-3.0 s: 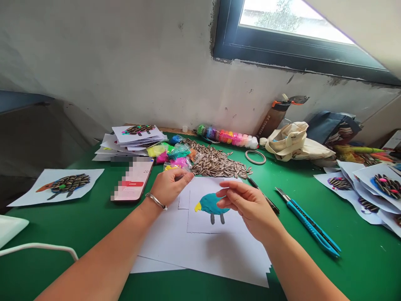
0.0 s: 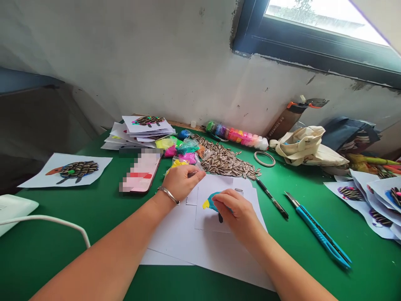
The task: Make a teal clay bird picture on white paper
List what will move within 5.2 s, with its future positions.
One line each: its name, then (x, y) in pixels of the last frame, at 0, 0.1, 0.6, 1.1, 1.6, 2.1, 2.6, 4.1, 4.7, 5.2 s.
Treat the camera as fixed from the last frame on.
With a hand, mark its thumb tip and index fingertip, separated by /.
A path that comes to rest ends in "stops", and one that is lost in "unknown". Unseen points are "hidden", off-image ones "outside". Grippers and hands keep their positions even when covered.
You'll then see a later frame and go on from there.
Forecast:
bag of dark gray clay: hidden hidden hidden hidden hidden hidden hidden hidden (222, 200) (230, 195)
left hand: (206, 172)/(202, 178) (205, 172)/(202, 177) (205, 172)/(202, 179) (205, 173)/(203, 180) (205, 174)/(202, 179) (206, 174)/(202, 180) (206, 174)/(203, 180) (208, 172)/(204, 181) (225, 180)/(217, 199) (228, 185)/(221, 194)
right hand: (218, 201)/(212, 206) (217, 200)/(212, 207) (214, 201)/(207, 204) (211, 203)/(205, 204) (215, 206)/(202, 203) (219, 208)/(206, 206) (218, 208)/(205, 207) (223, 200)/(211, 194) (225, 193)/(223, 204) (236, 187)/(234, 198)

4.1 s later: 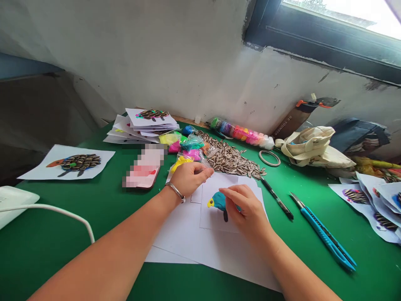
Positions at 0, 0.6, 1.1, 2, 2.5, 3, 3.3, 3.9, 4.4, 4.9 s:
bag of dark gray clay: hidden (239, 200) (250, 195) (205, 153) (201, 153) (196, 153) stops
bag of pink clay: (192, 155) (192, 155) (192, 155) (192, 155) (192, 155) (201, 159) (207, 161) (222, 168) (230, 190) (228, 190)
left hand: (215, 169)/(209, 179) (234, 179)/(224, 197) (238, 183)/(229, 193) (188, 142)/(185, 152) (190, 153)/(185, 141) (197, 153)/(202, 155) (199, 154)/(201, 158) (222, 173)/(227, 173) (241, 200)/(237, 167) (241, 202)/(234, 180)
right hand: (229, 198)/(217, 192) (233, 191)/(230, 203) (245, 186)/(242, 197) (242, 190)/(236, 193) (240, 190)/(233, 194) (242, 191)/(235, 195) (241, 191)/(235, 196) (240, 184)/(232, 181) (245, 188)/(238, 190) (250, 187)/(248, 199)

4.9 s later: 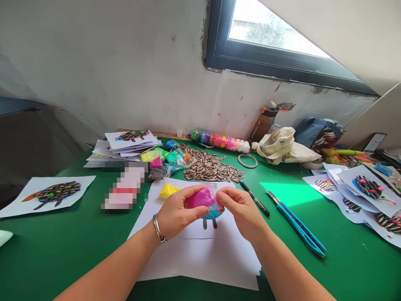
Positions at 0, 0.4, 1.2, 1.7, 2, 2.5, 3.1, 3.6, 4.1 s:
bag of pink clay: (201, 199) (201, 200) (196, 200) (197, 199) (190, 190) (176, 178) (175, 177) (184, 183) (174, 182)
small pink clay piece: hidden hidden hidden (212, 205) (220, 193) (222, 191) (217, 194) (205, 203) hidden
left hand: (210, 209)/(208, 189) (210, 211)/(210, 192) (208, 206)/(208, 194) (209, 205)/(209, 195) (202, 193)/(199, 185) (183, 179)/(177, 171) (181, 179)/(178, 168) (198, 189)/(200, 183) (210, 199)/(215, 202)
right hand: (217, 194)/(217, 205) (215, 196)/(221, 208) (207, 211)/(206, 209) (207, 208)/(215, 210) (217, 194)/(222, 197) (226, 184)/(225, 190) (222, 189)/(223, 191) (208, 205)/(207, 201) (208, 206)/(200, 203)

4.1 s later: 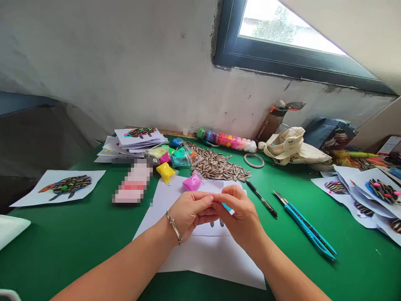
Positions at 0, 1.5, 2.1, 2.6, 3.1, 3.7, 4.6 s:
bag of dark gray clay: (153, 161) (153, 161) (153, 161) (157, 158) (160, 155) (164, 154) (164, 154)
left hand: (219, 196)/(223, 200) (211, 186)/(209, 194) (209, 187)/(206, 193) (204, 197)/(205, 208) (195, 187)/(195, 201) (195, 182)/(197, 181) (214, 192)/(213, 199)
right hand: (216, 203)/(208, 200) (213, 206)/(204, 195) (195, 193)/(196, 196) (160, 170)/(143, 163) (164, 163)/(161, 153) (204, 179)/(200, 176) (206, 191)/(199, 190)

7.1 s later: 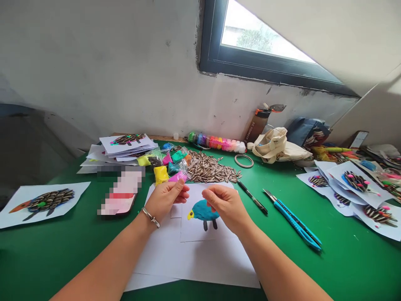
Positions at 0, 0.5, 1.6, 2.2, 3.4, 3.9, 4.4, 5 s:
left hand: (188, 179)/(189, 191) (189, 181)/(189, 192) (192, 185)/(191, 197) (192, 185)/(191, 197) (190, 187)/(191, 198) stops
right hand: (203, 191)/(204, 201) (200, 197)/(203, 207) (198, 204)/(194, 206) (195, 208)/(188, 212) (199, 212)/(187, 218) (195, 213)/(185, 220) (195, 213)/(186, 218) (217, 197)/(204, 196)

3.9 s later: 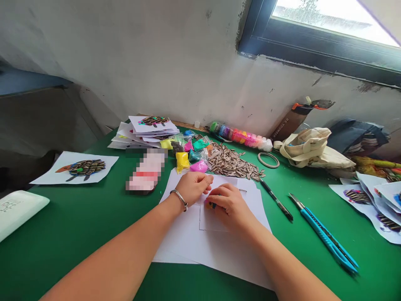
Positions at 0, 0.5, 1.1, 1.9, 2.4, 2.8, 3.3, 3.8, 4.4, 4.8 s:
small white paper with teal clay bird: (213, 216) (213, 216) (213, 216) (213, 216) (223, 211) stops
left hand: (215, 175)/(213, 188) (215, 177)/(213, 188) (216, 177)/(213, 188) (213, 181)/(211, 189) (213, 184)/(214, 188) stops
right hand: (215, 202)/(205, 207) (215, 202)/(206, 205) (240, 190)/(225, 187) (242, 199)/(224, 195) (232, 208)/(213, 197) (238, 210)/(215, 194) (232, 208)/(216, 196) (220, 215)/(215, 197) (226, 230)/(217, 211) (226, 232)/(218, 214)

